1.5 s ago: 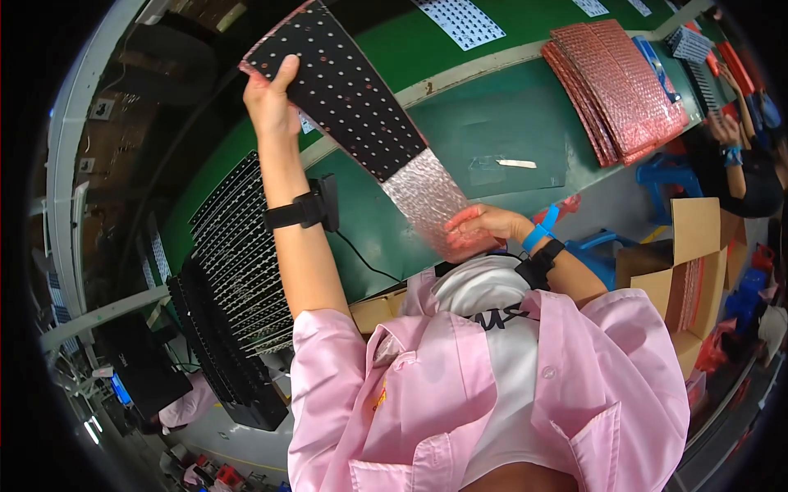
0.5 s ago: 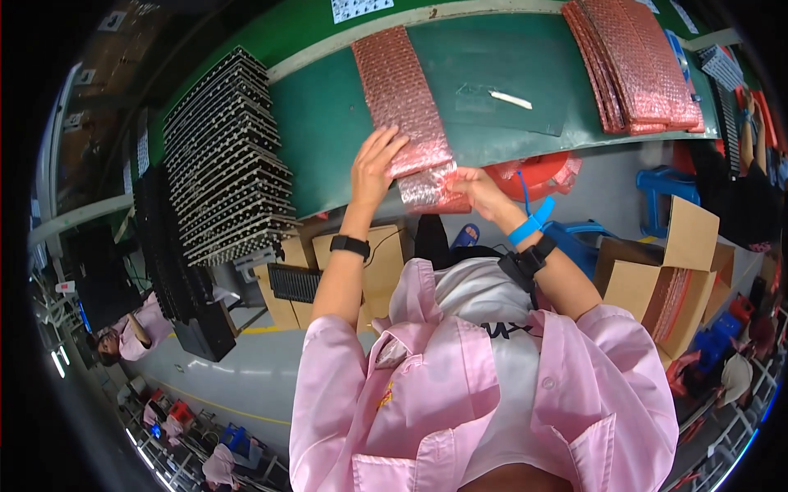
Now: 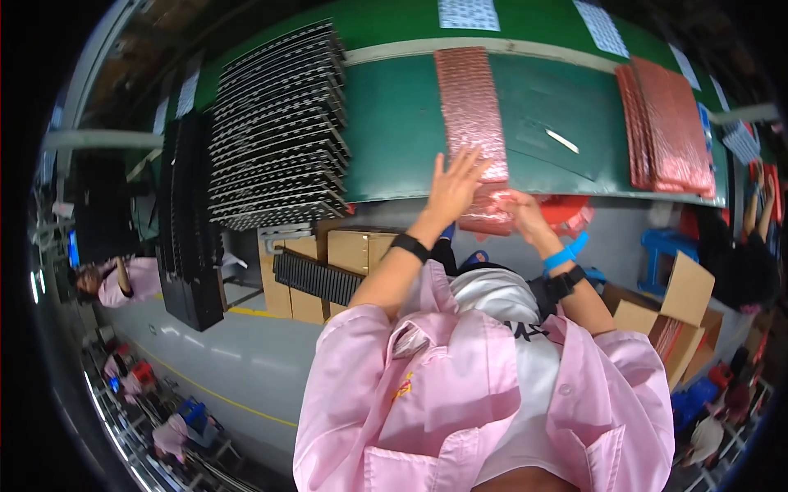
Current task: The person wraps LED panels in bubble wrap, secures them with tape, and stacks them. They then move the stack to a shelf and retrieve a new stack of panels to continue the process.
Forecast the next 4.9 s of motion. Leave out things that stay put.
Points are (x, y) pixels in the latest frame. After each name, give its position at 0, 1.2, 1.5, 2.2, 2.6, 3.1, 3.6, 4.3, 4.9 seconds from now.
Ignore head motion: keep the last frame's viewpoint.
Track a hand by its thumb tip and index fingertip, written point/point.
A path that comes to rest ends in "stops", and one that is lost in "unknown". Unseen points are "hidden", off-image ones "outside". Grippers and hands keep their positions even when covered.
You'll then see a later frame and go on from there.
bubble-wrapped LED panel bundle: (472, 119) (472, 113) (472, 113) (472, 113) (472, 113) (469, 114) (446, 41) (473, 119) (496, 103)
black LED panel: hidden (280, 229) (370, 232) (474, 117) (471, 116) (468, 119) (442, 44) hidden hidden
pink bubble wrap strip: (489, 209) (483, 195) (483, 195) (483, 195) (483, 195) (483, 195) (480, 166) (509, 196) (560, 177)
left hand: (478, 182)/(488, 162) (259, 242)/(265, 233) (338, 265)/(349, 249) (445, 138)/(455, 123) (451, 143)/(458, 130) (432, 92)/(422, 81) outside (469, 168)/(479, 151) (447, 120)/(440, 87)
right hand: (498, 204)/(492, 195) (510, 167)/(506, 167) (488, 181)/(478, 186) (494, 121)/(500, 122) (492, 115)/(503, 115) (482, 104)/(487, 106) (511, 150)/(488, 153) (509, 164)/(498, 159) (536, 135)/(533, 113)

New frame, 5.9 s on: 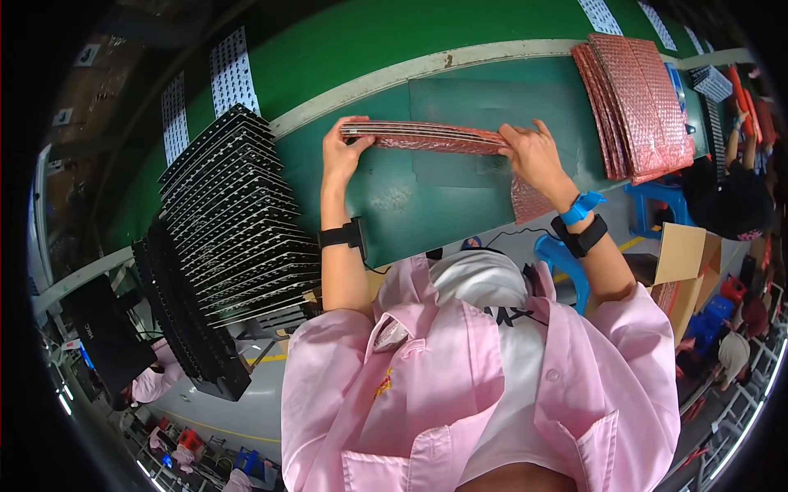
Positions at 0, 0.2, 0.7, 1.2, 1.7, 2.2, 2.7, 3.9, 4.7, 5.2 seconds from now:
bubble-wrapped LED panel bundle: (428, 137) (432, 134) (430, 134) (435, 131) (438, 144) (412, 162) (422, 148) (427, 126) (415, 164) (411, 155)
pink bubble wrap strip: (529, 199) (529, 199) (529, 199) (529, 199) (536, 225) (459, 247) (496, 224) (509, 215) (469, 249) (460, 246)
left hand: (373, 141)/(361, 114) (380, 139)/(371, 121) (381, 144)/(375, 127) (380, 120)/(372, 107) (373, 88)/(367, 77) (386, 135)/(368, 119) (357, 85)/(357, 75) (350, 102)/(352, 88) (376, 90)/(369, 81) (443, 235)/(445, 197)
right hand: (506, 148)/(508, 137) (509, 144)/(511, 132) (503, 144)/(501, 129) (501, 140)/(502, 120) (500, 192)/(484, 172) (444, 219)/(438, 200) (477, 192)/(476, 174) (494, 182)/(494, 151) (453, 222)/(446, 195) (451, 226)/(442, 221)

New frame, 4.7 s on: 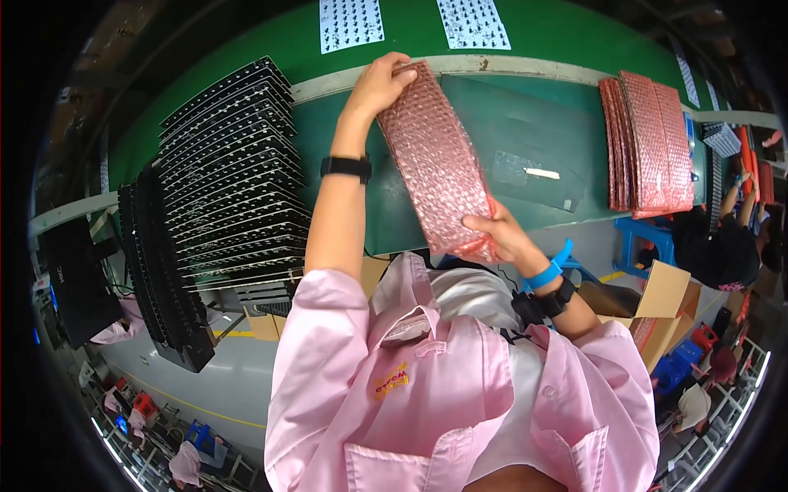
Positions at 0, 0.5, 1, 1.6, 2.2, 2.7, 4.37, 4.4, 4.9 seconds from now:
bubble-wrapped LED panel bundle: (433, 157) (431, 148) (423, 143) (430, 140) (423, 156) (423, 156) (429, 144) stops
black LED panel: hidden hidden hidden hidden (250, 287) (251, 287) (428, 142) stops
pink bubble wrap strip: (474, 251) (462, 247) (448, 248) (455, 251) (455, 236) stops
left hand: (412, 76)/(406, 67) (447, 233)/(457, 195) (442, 218)/(444, 198) (449, 217)/(447, 200) (318, 284)/(315, 276) (249, 286)/(247, 281) (412, 157)/(400, 140) (412, 156)/(399, 141) (398, 143)/(388, 134)
right hand: (464, 221)/(459, 194) (457, 226)/(447, 219) (451, 255)/(445, 251) (459, 258)/(451, 251) (481, 229)/(484, 230) (396, 253)/(403, 261) (454, 151)/(464, 153) (455, 150)/(465, 151) (445, 124)/(448, 126)

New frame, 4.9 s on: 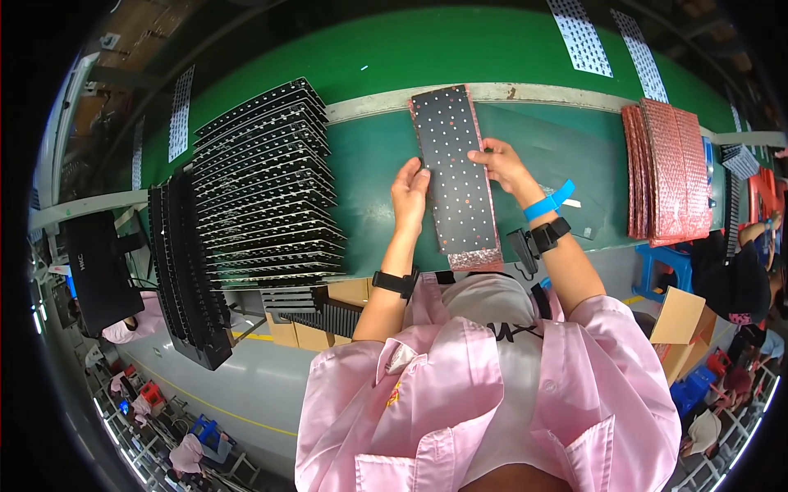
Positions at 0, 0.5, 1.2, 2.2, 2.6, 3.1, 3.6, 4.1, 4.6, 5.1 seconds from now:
bubble-wrapped LED panel bundle: (456, 169) (453, 139) (417, 51) (467, 185) (482, 178) (480, 131) (488, 132) (513, 131) (504, 142) (506, 147)
black LED panel: (456, 169) (457, 140) (424, 52) hidden hidden hidden hidden hidden hidden hidden
pink bubble wrap strip: (475, 260) (475, 260) (478, 197) (488, 277) (495, 261) (497, 235) (492, 242) (507, 252) (498, 260) (513, 261)
left hand: (424, 169)/(414, 159) (445, 87)/(436, 73) outside (465, 236)/(487, 223) (479, 217)/(503, 203) (469, 171)/(492, 163) (490, 174)/(513, 158) (510, 164)/(536, 144) (500, 196)/(520, 177) (507, 272)/(508, 272)
right hand: (470, 151)/(472, 153) (502, 160)/(486, 150) (495, 227)/(489, 223) (496, 283)/(489, 273) (504, 263)/(495, 268) (508, 258)/(500, 245) (504, 290)/(497, 281) (529, 305)/(523, 301) (517, 325)/(506, 322) (538, 315)/(542, 305)

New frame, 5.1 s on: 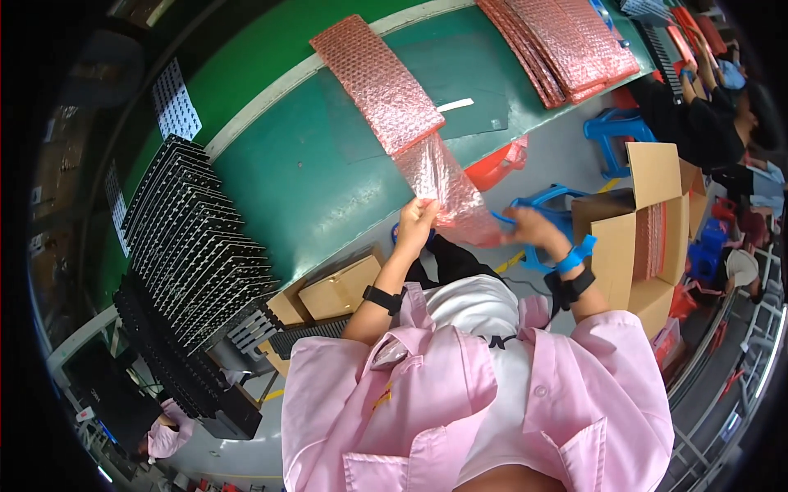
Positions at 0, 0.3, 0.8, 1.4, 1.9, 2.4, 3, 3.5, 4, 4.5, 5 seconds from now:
bubble-wrapped LED panel bundle: (377, 84) (377, 84) (377, 84) (377, 84) (377, 84) (377, 84) (377, 84) (377, 100) (368, 91) (371, 90) (358, 98)
pink bubble wrap strip: (446, 191) (430, 194) (430, 185) (428, 190) (432, 195) (420, 195) (431, 220) (404, 286) (416, 200) (419, 205) (414, 208)
small white cutter: (456, 105) (456, 105) (450, 99) (426, 180) (414, 186) (445, 170) (482, 96) stops
left hand: (438, 203)/(442, 203) (431, 217)/(431, 213) (425, 199)/(427, 193) (411, 201)/(421, 203) (413, 201)/(426, 204) (393, 201)/(406, 200) (419, 201)/(422, 201) (333, 314)/(338, 312) (408, 167)/(401, 161) (400, 172)/(399, 151) (389, 181)/(382, 162)
right hand: (501, 233)/(501, 221) (419, 141)/(439, 135) (467, 107)/(467, 106) (440, 172)/(434, 171) (423, 181)/(422, 178) (462, 168)/(454, 163) (450, 163)/(430, 145) (414, 159)/(411, 157) (405, 131)/(418, 119) (581, 73)/(572, 76) (605, 41)/(602, 41)

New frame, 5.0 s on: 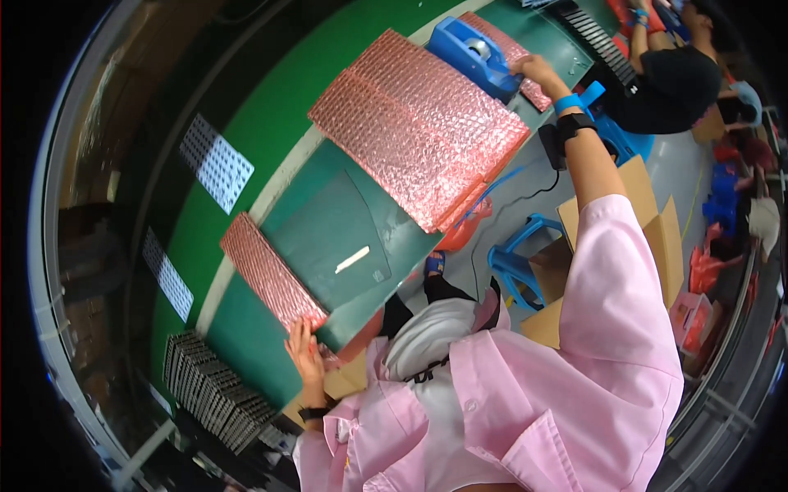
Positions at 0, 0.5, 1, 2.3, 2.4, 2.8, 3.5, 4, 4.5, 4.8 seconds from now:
bubble-wrapped LED panel bundle: (272, 272) (270, 268) (271, 270) (266, 281) (261, 286) (277, 262) (256, 283) (255, 282) (296, 259) (365, 173)
pink bubble wrap strip: (339, 351) (342, 347) (336, 346) (330, 345) (329, 343) (330, 330) (295, 343) (303, 340) (333, 319) (376, 260)
left hand: (313, 338)/(306, 321) (313, 330)/(307, 312) (314, 330)/(307, 312) (316, 330)/(311, 316) (313, 328)/(310, 314) (288, 310)/(294, 298) (255, 293)/(242, 277) (263, 293)/(243, 276) (302, 271)/(307, 260) (353, 181)/(354, 174)
right hand: (508, 67)/(508, 66) (542, 70)/(536, 67) (590, 68)/(575, 55) (310, 280)/(309, 258) (303, 247)/(316, 223) (291, 266)/(311, 256) (290, 282)/(285, 267) (294, 279)/(291, 268) (323, 271)/(321, 254) (433, 182)/(428, 167)

